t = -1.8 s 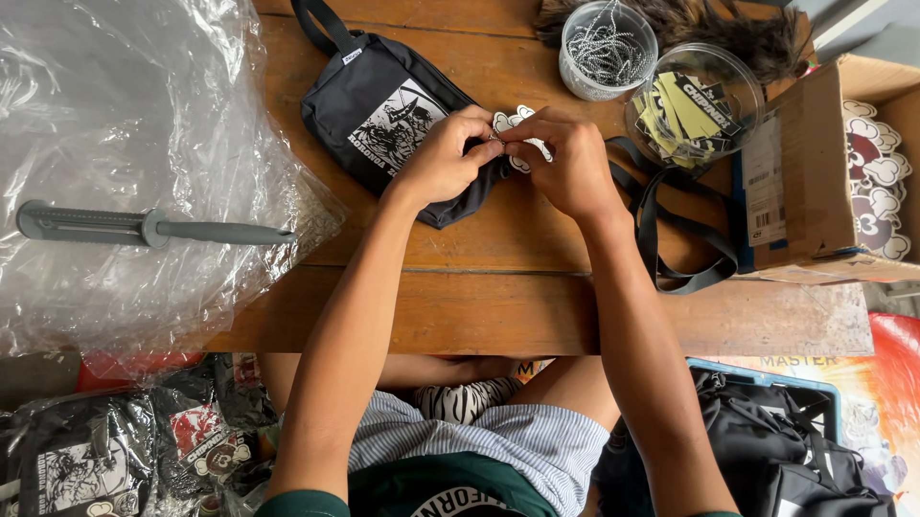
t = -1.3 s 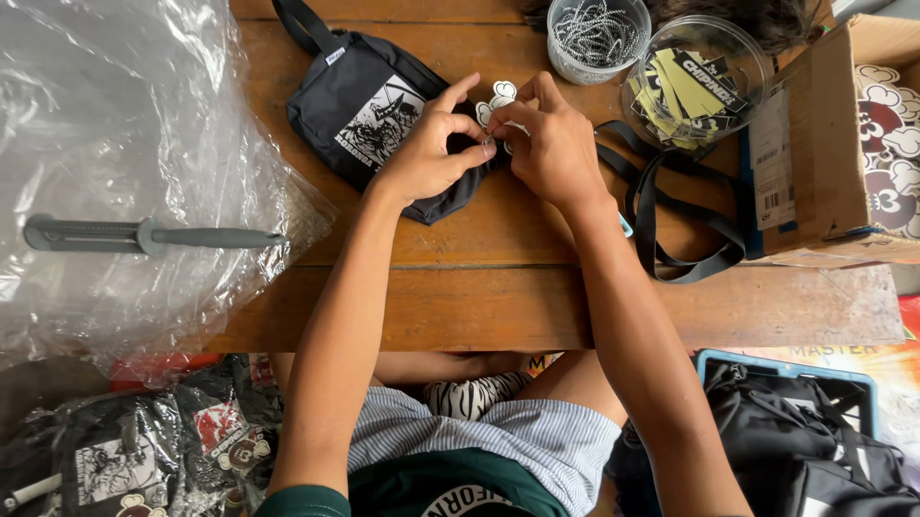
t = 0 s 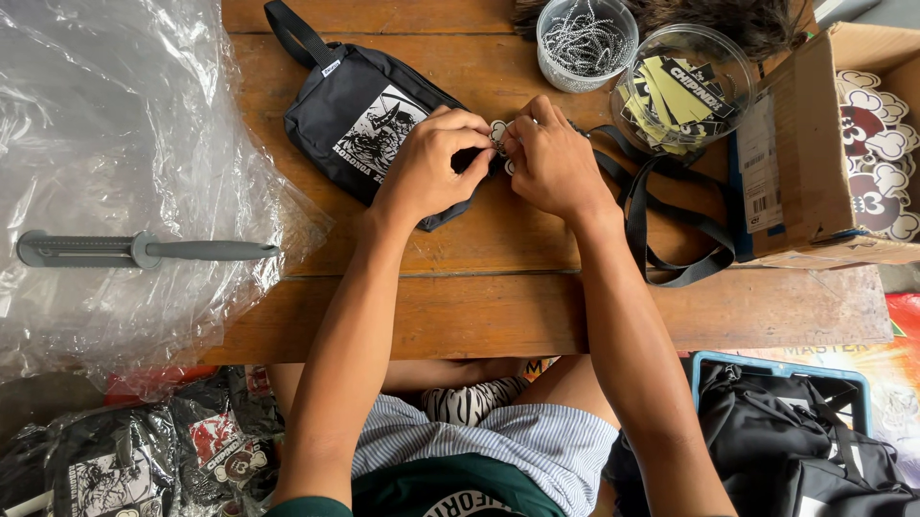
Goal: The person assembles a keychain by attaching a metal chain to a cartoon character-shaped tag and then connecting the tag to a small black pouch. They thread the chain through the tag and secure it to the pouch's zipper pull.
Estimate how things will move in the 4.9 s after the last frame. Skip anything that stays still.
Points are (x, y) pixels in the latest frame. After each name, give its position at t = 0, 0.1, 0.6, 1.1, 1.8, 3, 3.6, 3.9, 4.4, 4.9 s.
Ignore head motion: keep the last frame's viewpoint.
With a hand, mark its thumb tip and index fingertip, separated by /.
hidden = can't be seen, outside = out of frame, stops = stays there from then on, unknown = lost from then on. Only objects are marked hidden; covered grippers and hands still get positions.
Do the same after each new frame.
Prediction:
small metal ball chain: (497, 145) (496, 146) (496, 142) (495, 140) (488, 131) (477, 133) (482, 131) (480, 133) stops
left hand: (488, 152)/(494, 149) (491, 153)/(491, 151) (493, 161)/(489, 155) (494, 154)/(486, 149) (486, 135)/(479, 114) (467, 135)/(458, 111) (473, 140)/(468, 116) (469, 136)/(464, 117) (468, 145)/(467, 127) (470, 156)/(474, 133)
right hand: (510, 139)/(519, 142) (507, 142)/(518, 148) (506, 137)/(504, 138) (504, 129)/(498, 129) (498, 131)/(492, 129) (488, 140)/(481, 119) (488, 138)/(487, 132) (485, 138)/(491, 133) (482, 141)/(486, 136) (475, 143)/(478, 136)

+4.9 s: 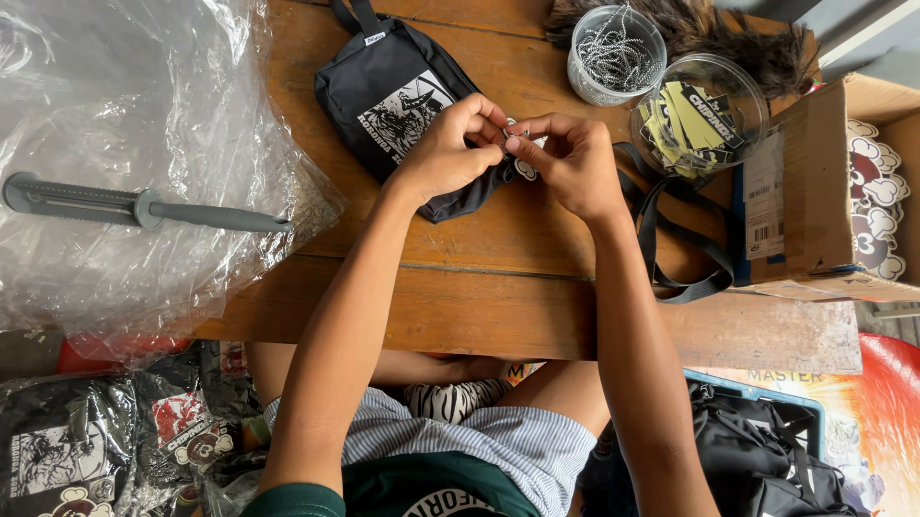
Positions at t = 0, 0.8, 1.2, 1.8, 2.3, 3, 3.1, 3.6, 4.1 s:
cartoon character tag: (523, 152) (524, 147) (526, 141) (524, 136) (521, 131) (534, 136) (536, 140) (526, 143) (531, 152)
left hand: (500, 154)/(506, 130) (503, 141)/(498, 118) (505, 142)/(495, 117) (503, 137)/(496, 115) (505, 133)/(492, 111) (496, 135)/(493, 107) (498, 135)/(495, 108) (491, 129)/(491, 104) (506, 132)/(501, 133)
right hand: (508, 141)/(511, 134) (528, 153)/(524, 143) (519, 138)/(515, 123) (507, 132)/(511, 125) (507, 137)/(493, 129) (512, 131)/(506, 129) (511, 134)/(507, 130) (506, 130)/(506, 124) (515, 127)/(517, 120)

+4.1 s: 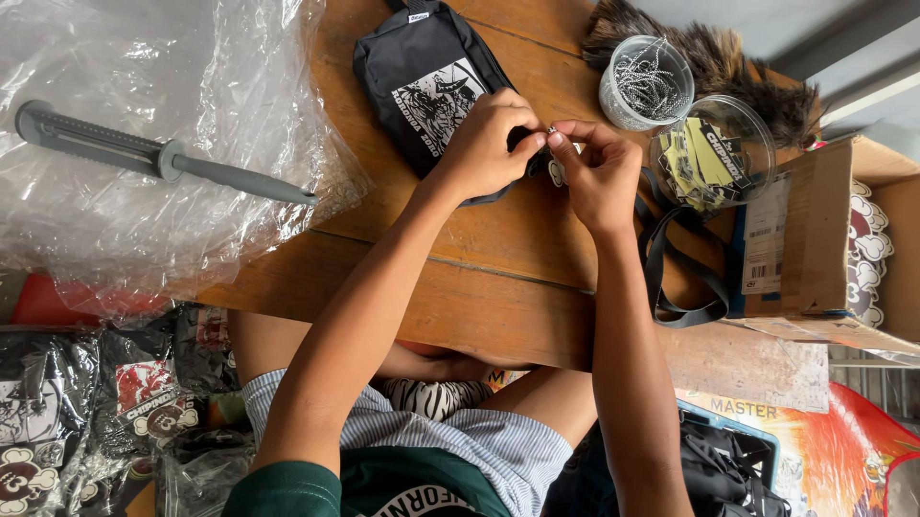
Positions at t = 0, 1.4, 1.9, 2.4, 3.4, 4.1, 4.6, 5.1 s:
black pouch with white print: (438, 99) (436, 97) (441, 96) (455, 98) (453, 96) (458, 92) stops
cartoon character tag: (563, 162) (570, 160) (568, 163) (572, 168) (592, 160) (597, 154) (579, 146) (567, 160)
left hand: (542, 139)/(536, 139) (543, 132)/(538, 139) (544, 140)/(544, 144) (559, 142)/(557, 146) (528, 138)/(524, 137) (524, 136)/(519, 135) (534, 133)/(540, 127) (535, 104)/(550, 112)
right hand: (552, 136)/(554, 130) (559, 150)/(551, 153) (565, 146)/(557, 154) (566, 143)/(555, 147) (582, 147)/(572, 146) (589, 134)/(581, 138) (582, 128)/(574, 136) (601, 124)/(592, 128)

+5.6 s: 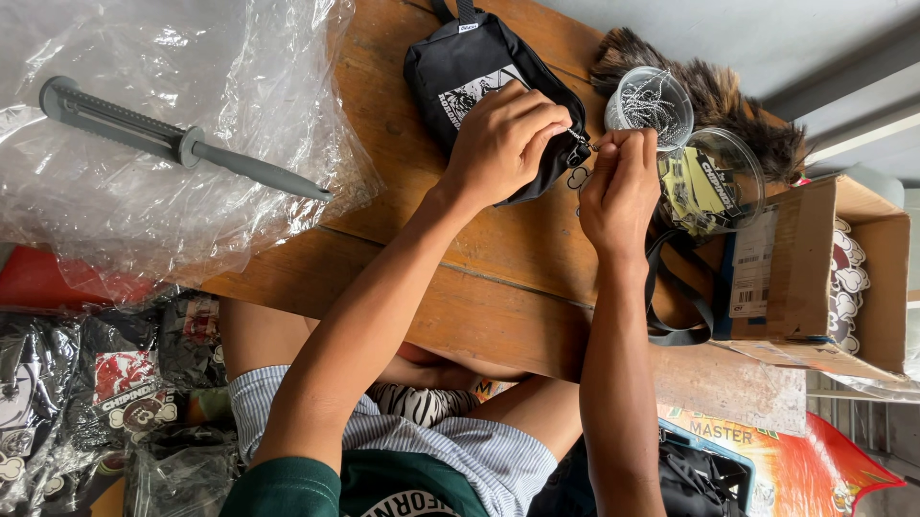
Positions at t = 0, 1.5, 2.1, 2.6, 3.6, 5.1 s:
cartoon character tag: (581, 181) (536, 133) (531, 134) (534, 137) (544, 153) (575, 118)
small metal ball chain: (582, 141) hidden hidden (560, 155) (566, 156) hidden
left hand: (557, 116)/(561, 127) (545, 123)/(531, 98) (522, 103)/(535, 84) (520, 102)/(536, 88) (560, 173)/(554, 138) (522, 94)/(528, 65)
right hand: (614, 145)/(604, 149) (600, 141)/(606, 126) (543, 171)/(562, 146) (561, 166)/(560, 156) (578, 152)/(575, 147) (572, 143)/(571, 131)

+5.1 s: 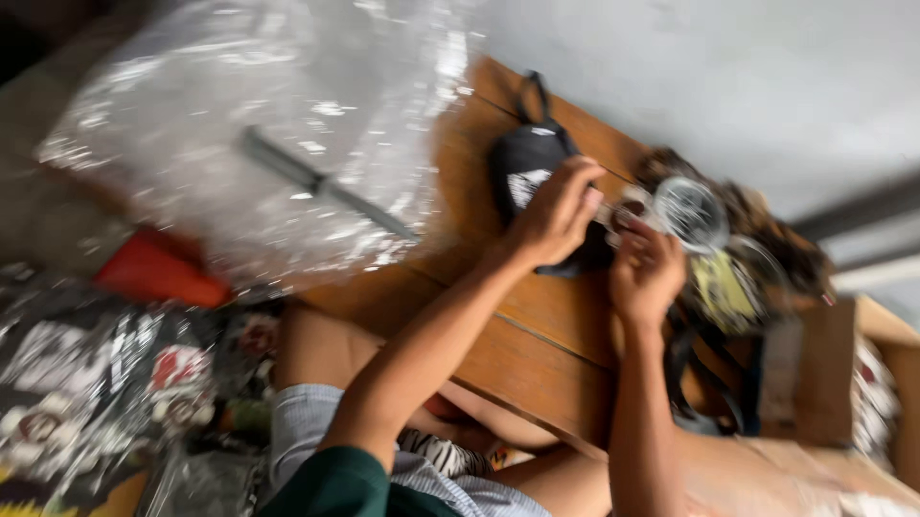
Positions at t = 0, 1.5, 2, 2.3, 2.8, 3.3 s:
brown feather duster: (743, 218) (749, 217) (760, 209) (794, 176) (773, 193) (723, 356)
left hand: (594, 190)/(602, 170) (696, 156)/(713, 138) (696, 173)/(713, 161) (701, 139)/(707, 136) (681, 58)/(711, 42) (550, 315)/(566, 265)
right hand: (628, 235)/(628, 225) (793, 248)/(811, 233) (782, 243)/(787, 236) (850, 201)/(858, 197) (770, 298)/(811, 291) (656, 499)/(681, 454)

